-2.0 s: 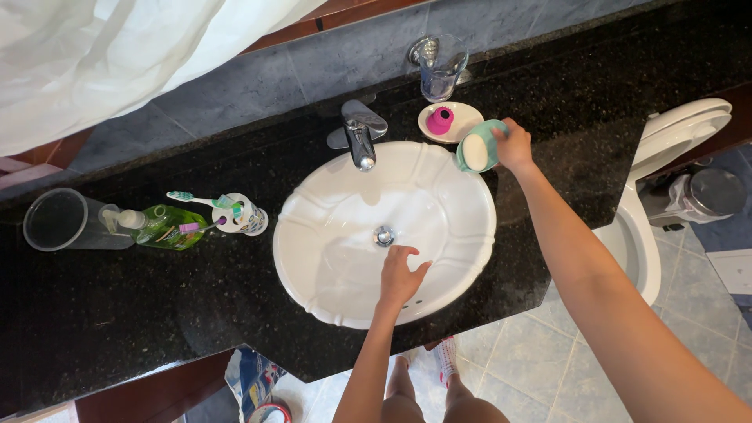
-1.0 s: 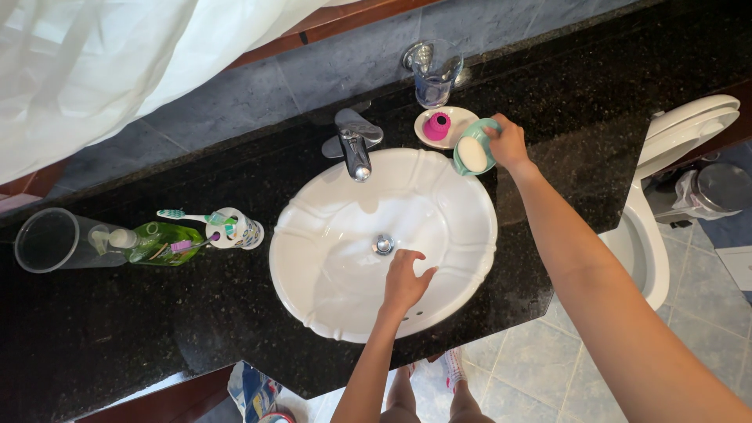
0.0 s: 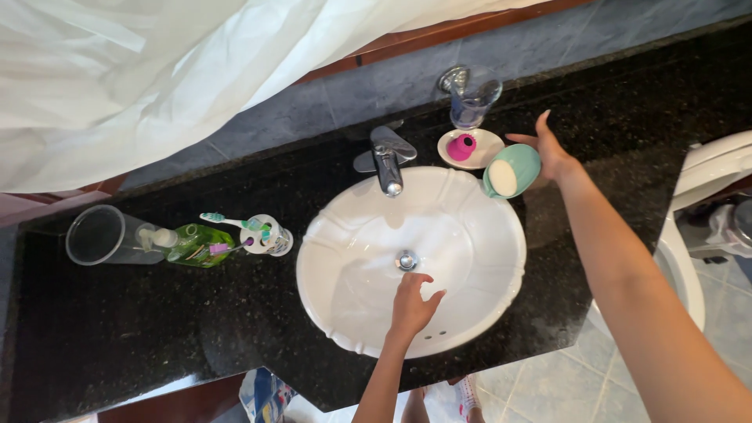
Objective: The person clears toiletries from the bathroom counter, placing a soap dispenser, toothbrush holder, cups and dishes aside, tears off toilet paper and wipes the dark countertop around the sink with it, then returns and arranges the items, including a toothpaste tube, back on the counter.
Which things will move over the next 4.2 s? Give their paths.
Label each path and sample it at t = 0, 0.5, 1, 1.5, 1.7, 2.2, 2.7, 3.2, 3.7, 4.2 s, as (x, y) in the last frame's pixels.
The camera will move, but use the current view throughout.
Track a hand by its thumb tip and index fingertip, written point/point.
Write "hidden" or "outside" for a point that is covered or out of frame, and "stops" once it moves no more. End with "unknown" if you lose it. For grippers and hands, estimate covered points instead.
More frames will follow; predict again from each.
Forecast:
teal soap dish with white soap: (511, 172) (495, 184) (495, 184) (495, 184) (495, 184) (495, 184) hidden hidden hidden hidden
left hand: (441, 294)/(430, 284) (436, 291)/(426, 281) (453, 289)/(442, 274) (470, 322)/(458, 306) (532, 363)/(510, 335) outside outside outside outside outside
right hand: (550, 108)/(505, 135) (542, 108)/(500, 133) (597, 164)/(566, 157) (653, 326)/(604, 286) (693, 391)/(649, 344) outside outside outside outside outside

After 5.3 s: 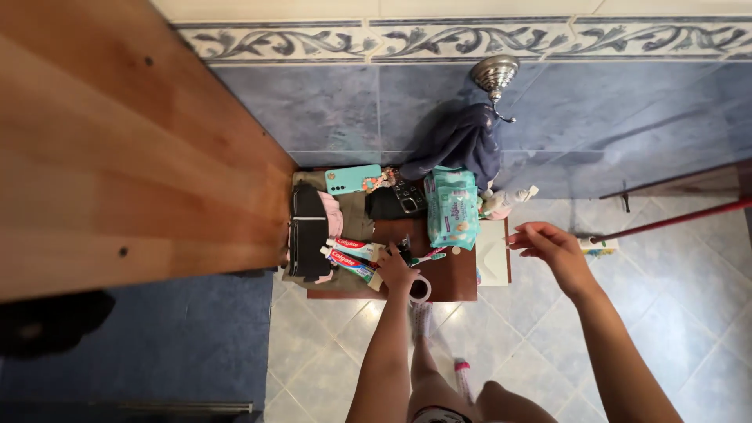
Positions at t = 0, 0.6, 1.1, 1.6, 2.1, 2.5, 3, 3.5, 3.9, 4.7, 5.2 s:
black cup with razor and green toothbrush: (403, 253) (388, 223) (367, 202) (366, 205) (357, 224) (359, 225) (358, 241) (381, 248) (445, 185) outside outside
red and pale blue Colgate toothpaste tube: (354, 248) (354, 248) (354, 248) (354, 248) (354, 248) (354, 248) (337, 182) (375, 178) (521, 114) outside outside
red, blue and green Colgate toothpaste tube: (350, 264) (350, 264) (350, 264) (350, 264) (350, 264) (350, 264) (341, 197) (373, 191) (508, 128) outside outside
left hand: (419, 271)/(390, 241) (400, 231)/(371, 213) (378, 213)/(348, 195) (379, 215)/(344, 199) (373, 229)/(337, 221) (373, 230)/(337, 224) (375, 248)/(336, 240) (396, 257)/(360, 244) (458, 200)/(424, 169) outside outside
right hand: (528, 227)/(516, 229) (468, 209)/(457, 212) (436, 208)/(430, 204) (413, 199)/(394, 164) (391, 170)/(377, 143) (351, 201)/(333, 163) (352, 204)/(341, 175) (372, 202)/(376, 176) (499, 137)/(521, 111) outside outside

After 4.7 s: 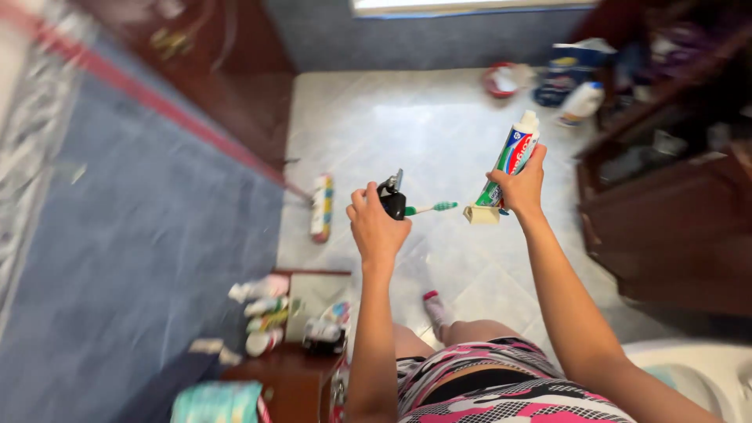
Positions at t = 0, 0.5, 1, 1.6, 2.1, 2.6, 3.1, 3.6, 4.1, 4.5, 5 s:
black cup with razor and green toothbrush: (392, 202) (492, 54) outside outside outside outside outside outside outside stops
red and pale blue Colgate toothpaste tube: (528, 147) (622, 55) outside outside outside outside outside outside stops
red, blue and green Colgate toothpaste tube: (508, 165) (591, 72) outside outside outside outside outside outside stops
left hand: (399, 224)/(374, 188) (473, 97)/(473, 60) outside outside outside outside outside outside outside outside outside
right hand: (492, 174)/(525, 153) (569, 93)/(609, 84) (610, 14)/(651, 12) outside outside outside outside outside outside outside (747, 8)/outside

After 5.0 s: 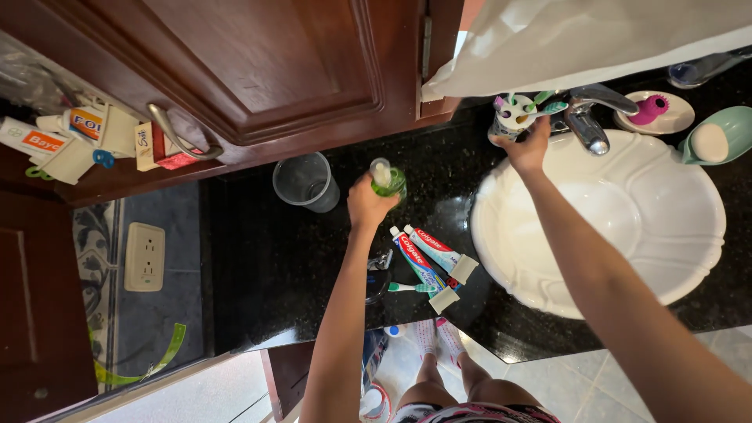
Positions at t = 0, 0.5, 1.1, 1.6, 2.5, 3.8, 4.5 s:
green soap dispenser bottle: (388, 181) (413, 152) (407, 140) (417, 133) (377, 172) (412, 113) (415, 106)
white toothbrush holder with toothbrushes: (512, 119) (496, 126) (496, 126) (496, 126) (419, 129) (330, 139) (330, 139)
left hand: (397, 196)/(379, 176) (418, 144)/(398, 122) (415, 146)/(391, 127) (427, 150)/(404, 130) (385, 190)/(366, 161) (423, 129)/(400, 103) (430, 137)/(399, 81)
right hand: (490, 135)/(543, 103) (465, 212)/(476, 203) (463, 219)/(470, 206) (470, 138)/(492, 116) (417, 139)/(449, 109) (442, 218)/(448, 202) (448, 226)/(451, 211)

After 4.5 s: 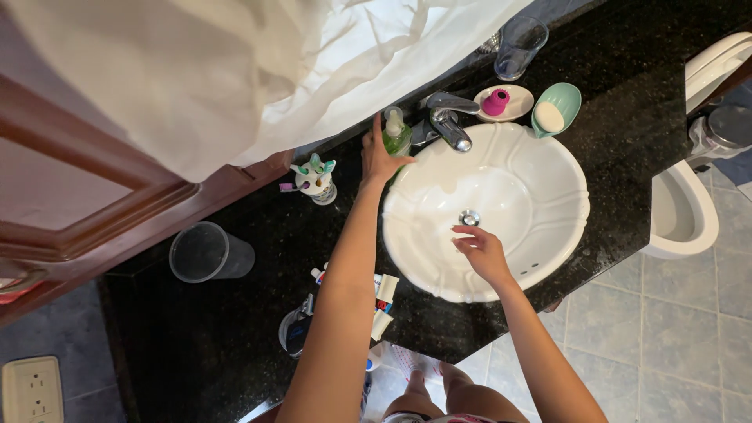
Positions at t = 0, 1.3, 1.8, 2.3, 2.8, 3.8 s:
green soap dispenser bottle: (397, 134) (409, 151) stops
white toothbrush holder with toothbrushes: (316, 183) (316, 183) (316, 183) (316, 183) (316, 183) (341, 208)
red and pale blue Colgate toothpaste tube: (381, 286) (364, 281) (373, 190) (362, 134) (354, 128) (354, 128)
red, blue and green Colgate toothpaste tube: (377, 320) (377, 320) (377, 320) (377, 320) (377, 320) (420, 211)
left hand: (414, 160)/(373, 114) (322, 313)/(299, 301) (302, 301)/(279, 289) (303, 298)/(286, 286) (308, 281)/(289, 271) (368, 213)/(324, 199)
right hand: (455, 242)/(453, 227) (371, 289)/(357, 250) (371, 187)/(379, 158) (361, 137)/(373, 112) (370, 169)/(379, 148) (413, 209)/(429, 185)

